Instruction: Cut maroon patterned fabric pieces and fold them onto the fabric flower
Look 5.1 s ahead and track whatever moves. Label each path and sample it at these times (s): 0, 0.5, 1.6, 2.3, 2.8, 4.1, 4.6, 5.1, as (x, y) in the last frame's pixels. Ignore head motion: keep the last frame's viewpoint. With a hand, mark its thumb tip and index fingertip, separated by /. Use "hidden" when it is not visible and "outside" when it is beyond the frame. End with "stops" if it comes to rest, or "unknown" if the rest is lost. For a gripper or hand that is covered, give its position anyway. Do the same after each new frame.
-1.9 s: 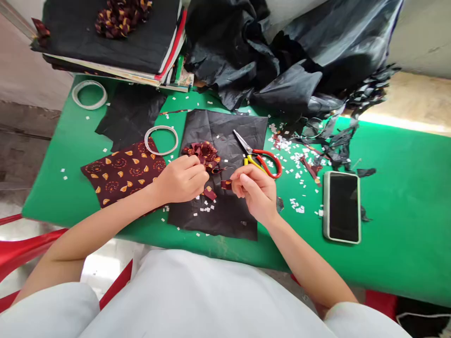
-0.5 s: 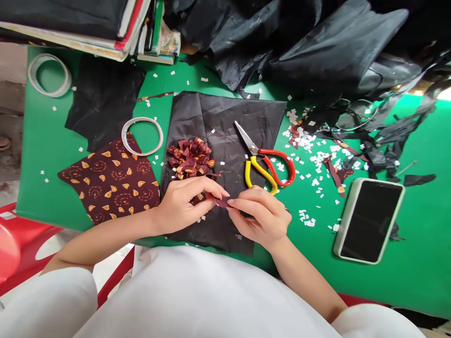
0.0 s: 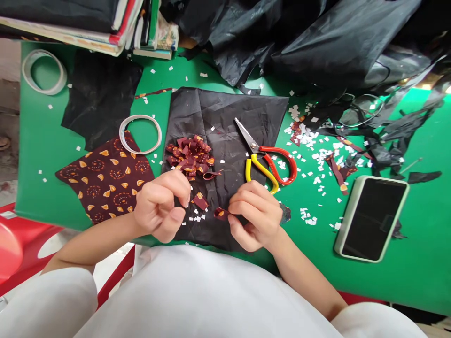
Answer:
scissors with red and yellow handles: (259, 155) (259, 155) (267, 156) (244, 187) (237, 189) (233, 189) (240, 181) (251, 156)
thin white tape roll: (140, 134) (140, 134) (143, 121) (187, 133) (200, 147) (198, 149) (173, 124) (132, 118)
small maroon fabric piece: (221, 213) (218, 192) stops
right hand: (231, 209)/(231, 217) (236, 182)/(239, 169) (262, 169)/(272, 161) (238, 187)/(252, 183) (233, 189)/(246, 183) (233, 187)/(246, 187) (240, 181)/(251, 184) (250, 171)/(257, 159)

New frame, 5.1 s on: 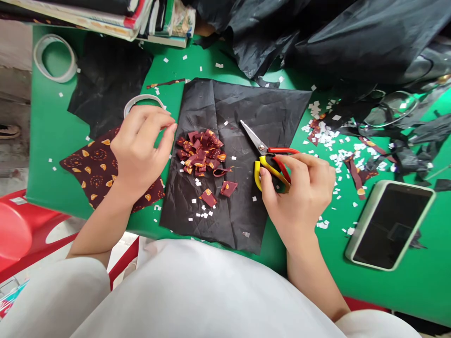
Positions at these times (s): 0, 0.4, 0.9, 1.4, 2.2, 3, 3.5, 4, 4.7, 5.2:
thin white tape roll: (144, 108) (146, 117) stops
small maroon fabric piece: (228, 189) (225, 190) (241, 185) (236, 190) (232, 191) (230, 190) (231, 196) (229, 201) stops
left hand: (174, 126)/(179, 124) (191, 145)/(196, 146) (235, 195)/(237, 193) (228, 194)/(229, 195) (228, 192)/(226, 193) (226, 189)/(224, 192) (227, 194)/(226, 199) (224, 195)/(223, 203) (226, 197)/(224, 203) (225, 194)/(221, 195)
right hand: (263, 170)/(273, 158) (224, 193)/(227, 186) (242, 186)/(245, 180) (239, 191)/(240, 189) (234, 192)/(231, 191) (232, 194)/(232, 195) (232, 195)/(233, 205) (230, 197)/(234, 209) (230, 196)/(232, 209) (232, 195)/(232, 203)

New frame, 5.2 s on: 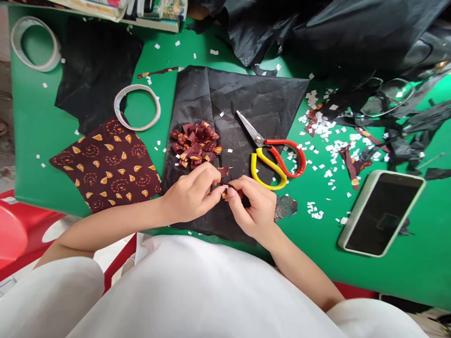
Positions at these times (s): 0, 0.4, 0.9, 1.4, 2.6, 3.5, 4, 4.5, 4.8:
small maroon fabric piece: (225, 193) (225, 194) (223, 193) (222, 194) (223, 193) (223, 195) (223, 195) (233, 186) (229, 183)
left hand: (222, 187)/(218, 187) (222, 187)/(220, 191) (221, 188)/(218, 192) (219, 187)/(219, 195) (219, 186)/(216, 196) (220, 187)/(217, 196) (220, 186)/(218, 196) (222, 194)/(212, 200) (222, 196)/(216, 200)
right hand: (229, 188)/(228, 196) (228, 189)/(225, 196) (225, 190)/(222, 195) (226, 192)/(222, 196) (226, 191)/(222, 200) (227, 190)/(225, 200) (226, 191)/(224, 199) (238, 186)/(237, 189) (233, 183)/(235, 180)

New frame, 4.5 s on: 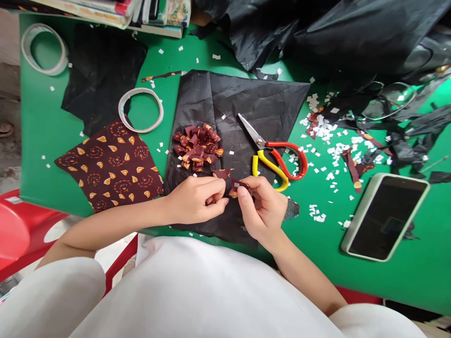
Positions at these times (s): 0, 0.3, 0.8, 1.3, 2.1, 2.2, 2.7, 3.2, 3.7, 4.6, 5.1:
small maroon fabric piece: (235, 188) (230, 185) (215, 171) (200, 151) (200, 151) (200, 150) (198, 149) (199, 152) hidden hidden hidden
left hand: (223, 196)/(213, 202) (223, 198)/(218, 202) (225, 207)/(223, 206) stops
right hand: (239, 188)/(238, 191) (235, 185)/(237, 182) (222, 171)/(218, 172) (212, 145)/(201, 154) (209, 151)/(199, 154) (209, 150)/(200, 154) (206, 150)/(201, 155) (210, 155)/(202, 156) (247, 156)/(231, 147) (257, 163)/(259, 149) (214, 198)/(215, 187)

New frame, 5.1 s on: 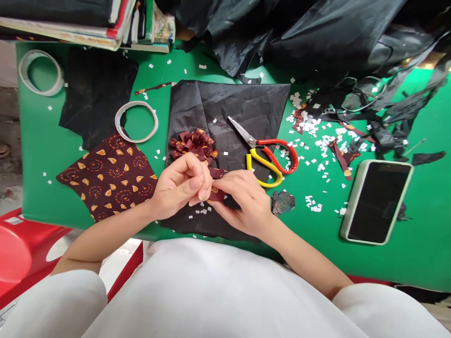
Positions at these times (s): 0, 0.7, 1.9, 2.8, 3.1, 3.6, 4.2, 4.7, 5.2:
scissors with red and yellow handles: (256, 147) (256, 147) (262, 144) (246, 175) (244, 174) (235, 174) stops
thin white tape roll: (137, 122) (137, 122) (167, 118) (193, 133) (192, 135) (193, 134) (194, 135) stops
small maroon fabric piece: (216, 193) (215, 191) (222, 182) stops
left hand: (202, 177)/(197, 182) (189, 155)/(183, 164) (157, 128)/(162, 113) (191, 162)/(198, 144) (193, 164)/(201, 149) (194, 162)/(199, 162) stops
right hand: (213, 198)/(213, 187) (219, 190)/(216, 193) (261, 161)/(269, 148) (236, 180)/(254, 169) (237, 178)/(255, 168) (238, 177)/(249, 168) (234, 179)/(243, 173) (232, 180)/(244, 177) (232, 180)/(246, 180)

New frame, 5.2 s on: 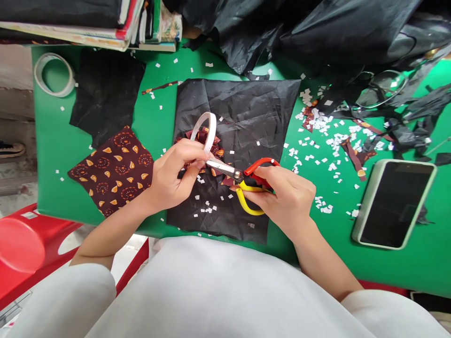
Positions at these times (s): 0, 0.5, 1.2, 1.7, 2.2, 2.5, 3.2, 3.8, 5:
scissors with red and yellow handles: (240, 176) (239, 177) (241, 176) (238, 173) (237, 172) (236, 172) (241, 170) (266, 142) (266, 143)
thin white tape roll: (203, 135) (205, 140) (201, 138) (151, 119) (152, 123) stops
left hand: (202, 163)/(208, 159) (200, 164)/(210, 156) (195, 159)/(199, 143) (175, 133)/(179, 122) (201, 156)/(202, 153) (198, 157)/(201, 160) (202, 160)/(202, 161) (209, 162)/(203, 157) (216, 182)/(218, 183)
right hand: (238, 179)/(253, 179) (236, 181)/(252, 180) (242, 176)/(256, 183) (241, 173)/(257, 180) (241, 174)/(259, 180) (244, 171)/(259, 176) (256, 170)/(257, 171) (269, 157)/(276, 146) (227, 183)/(228, 178)

